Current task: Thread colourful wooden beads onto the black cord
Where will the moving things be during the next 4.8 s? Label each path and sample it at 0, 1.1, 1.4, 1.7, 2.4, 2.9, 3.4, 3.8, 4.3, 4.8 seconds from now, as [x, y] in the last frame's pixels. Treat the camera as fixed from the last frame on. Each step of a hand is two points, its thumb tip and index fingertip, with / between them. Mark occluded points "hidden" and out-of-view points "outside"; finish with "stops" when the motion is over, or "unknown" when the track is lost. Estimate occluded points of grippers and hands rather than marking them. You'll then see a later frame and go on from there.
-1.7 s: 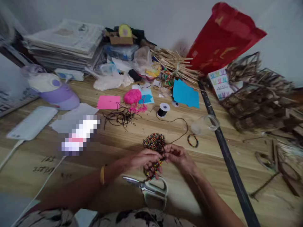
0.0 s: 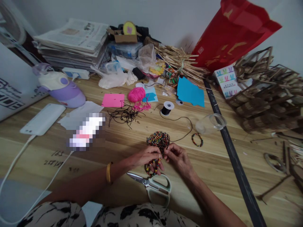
black cord strung with colourful beads: [151, 172] [152, 171] [152, 170] [153, 169] [154, 165] [157, 163] [159, 162] stops
left hand: [165, 156]/[161, 158] [164, 156]/[159, 157] [162, 155]/[158, 156] [163, 154]/[158, 155] [161, 149]/[158, 150] [161, 149]/[158, 149] [160, 151]/[156, 151] [160, 148]/[157, 148] [159, 148]/[158, 148] [159, 145]/[156, 146]
right hand: [165, 151]/[166, 154] [164, 154]/[165, 151] [165, 154]/[167, 152] [166, 156]/[166, 155] [166, 157]/[164, 156] [168, 160]/[169, 160] [170, 162]/[171, 161] [170, 161]/[170, 162] [170, 160]/[167, 159] [173, 155]/[169, 156]

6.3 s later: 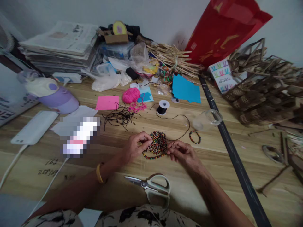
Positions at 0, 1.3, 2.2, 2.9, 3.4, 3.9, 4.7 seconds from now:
black cord strung with colourful beads: [153, 158] [150, 169] [160, 157] [155, 154] [158, 161] [158, 159] [158, 154]
left hand: [152, 142]/[151, 143] [163, 157]/[159, 153] [158, 156]/[154, 157] [153, 146]/[149, 148] [157, 151]/[154, 152] [160, 163]/[156, 163] [155, 155]/[154, 157]
right hand: [170, 149]/[168, 148] [159, 158]/[160, 160] [170, 149]/[171, 153] [171, 147]/[172, 150] [165, 158]/[166, 161] [162, 158]/[162, 160] [172, 156]/[166, 152]

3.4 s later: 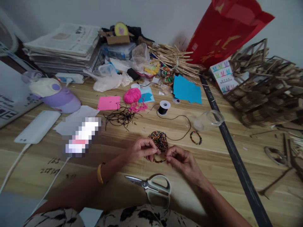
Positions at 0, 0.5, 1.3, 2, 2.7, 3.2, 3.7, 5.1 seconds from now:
black cord strung with colourful beads: [159, 161] [159, 159] [159, 154] [158, 155] [158, 175] [143, 174] [149, 168] [151, 169]
left hand: [158, 152]/[155, 152] [161, 163]/[157, 163] [156, 155]/[155, 157] [154, 155]/[152, 159] [156, 177]/[154, 177] [158, 166]/[154, 165] [163, 164]/[156, 161] [152, 153]/[152, 154]
right hand: [166, 159]/[167, 161] [163, 158]/[163, 160] [173, 156]/[167, 153] [188, 159]/[189, 162] [158, 161]/[157, 164] [158, 155]/[157, 157] [163, 157]/[159, 158] [171, 159]/[171, 164]

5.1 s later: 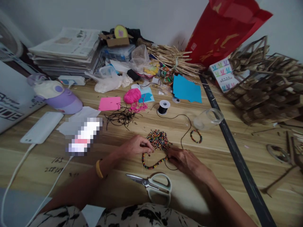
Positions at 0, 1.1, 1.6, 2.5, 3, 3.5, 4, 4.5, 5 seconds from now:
black cord strung with colourful beads: [151, 168] [153, 171] [152, 172] [147, 176] [148, 177] [148, 176] [150, 172] [147, 177] [146, 176]
left hand: [152, 152]/[152, 152] [149, 161]/[148, 160] [148, 154]/[149, 154] [151, 155]/[151, 156] [150, 156]/[150, 156] [150, 151]/[148, 149] [147, 146]/[145, 145] [153, 155]/[153, 156] [155, 158]/[155, 158]
right hand: [171, 158]/[171, 162] [175, 161]/[173, 164] [172, 161]/[170, 164] [163, 161]/[163, 165] [165, 163]/[166, 169] [164, 163]/[164, 168] [167, 162]/[166, 166] [158, 161]/[157, 164] [157, 159]/[158, 157]

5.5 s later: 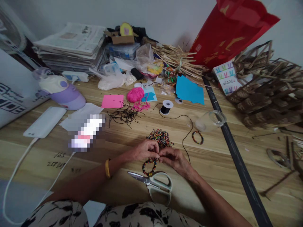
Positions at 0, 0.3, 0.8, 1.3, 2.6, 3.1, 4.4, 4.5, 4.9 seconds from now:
black cord strung with colourful beads: [149, 174] [149, 174] [150, 172] [149, 170] [149, 171] [149, 172] [156, 169] stops
left hand: [162, 159]/[157, 154] [163, 157]/[159, 155] [160, 162]/[159, 158] [159, 159]/[159, 159] [157, 160]/[159, 161] [156, 160]/[159, 162] [156, 157]/[159, 159] [158, 155]/[160, 158] [159, 155]/[161, 157]
right hand: [158, 159]/[158, 160] [159, 158]/[160, 160] [163, 157]/[165, 159] [163, 156]/[164, 159] [162, 160]/[159, 160] [163, 161]/[159, 163] [168, 153]/[165, 157] stops

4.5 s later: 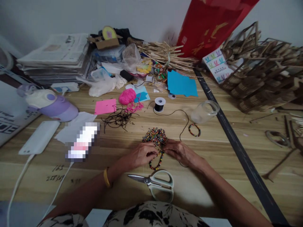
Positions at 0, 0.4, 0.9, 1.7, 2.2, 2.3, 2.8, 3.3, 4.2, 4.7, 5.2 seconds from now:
left hand: [156, 154]/[158, 156] [157, 154]/[159, 156] [157, 155]/[159, 157] [155, 156]/[157, 159] [154, 156]/[156, 159] [153, 156]/[155, 159] [153, 157]/[155, 160] [150, 157]/[152, 162] [150, 159]/[151, 163] [150, 160]/[151, 163] [149, 162]/[151, 162]

